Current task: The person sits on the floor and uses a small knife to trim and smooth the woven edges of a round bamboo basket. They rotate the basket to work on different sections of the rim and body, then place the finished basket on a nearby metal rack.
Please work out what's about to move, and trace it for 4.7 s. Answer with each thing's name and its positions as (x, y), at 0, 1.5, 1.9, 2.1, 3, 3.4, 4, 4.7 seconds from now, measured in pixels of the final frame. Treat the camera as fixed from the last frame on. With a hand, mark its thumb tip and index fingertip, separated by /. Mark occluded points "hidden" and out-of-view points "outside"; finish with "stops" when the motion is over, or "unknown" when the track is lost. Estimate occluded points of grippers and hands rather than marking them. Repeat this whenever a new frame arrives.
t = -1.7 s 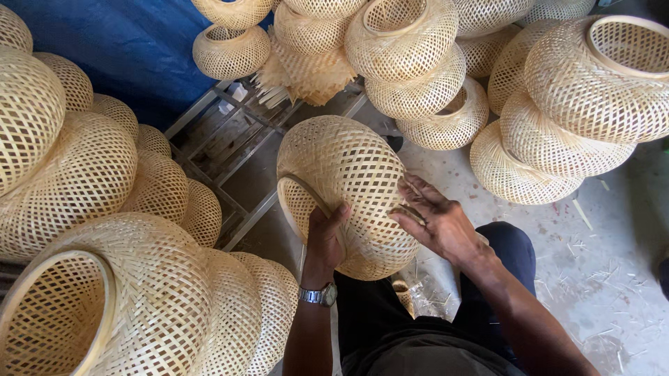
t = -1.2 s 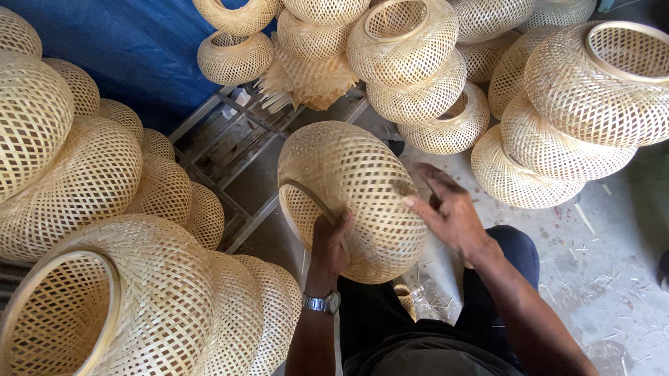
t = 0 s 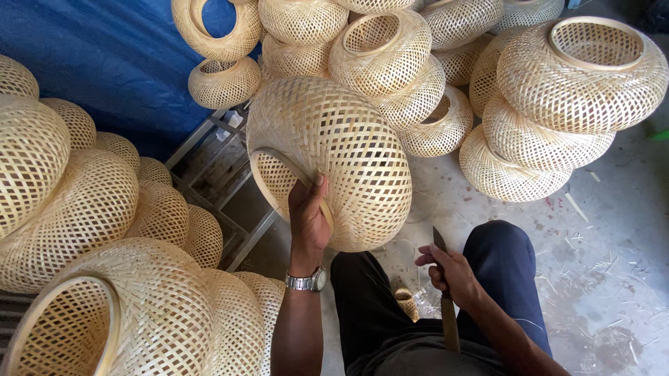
left hand: (318, 180)/(322, 168) (333, 174)/(348, 162) (335, 172)/(346, 157) (336, 172)/(348, 157) (340, 174)/(350, 157) (358, 198)/(362, 178) (382, 213)/(368, 185) (403, 239)/(393, 230)
right hand: (435, 246)/(421, 251) (415, 228)/(412, 208) (415, 229)/(405, 209) (412, 228)/(404, 206) (408, 224)/(413, 205) (430, 196)/(428, 189) (425, 189)/(427, 176) (426, 191)/(436, 162)

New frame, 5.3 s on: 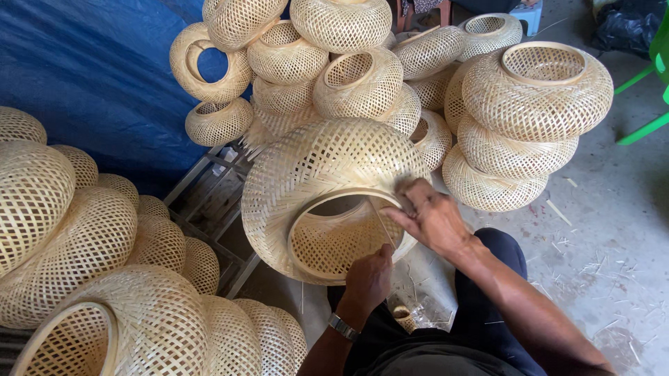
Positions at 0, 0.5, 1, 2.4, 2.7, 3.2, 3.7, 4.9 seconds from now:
left hand: (387, 267)/(385, 258) (401, 274)/(393, 248) (350, 205)/(358, 193) (410, 224)/(411, 204) (348, 211)/(356, 190) (284, 221)/(297, 198) (304, 226)/(319, 206) (376, 258)/(369, 222)
right hand: (388, 214)/(404, 199) (403, 227)/(411, 211) (408, 227)/(410, 219) (436, 235)/(416, 234) (450, 209)/(431, 206) (454, 192)/(470, 158) (434, 217)/(474, 170) (471, 246)/(459, 240)

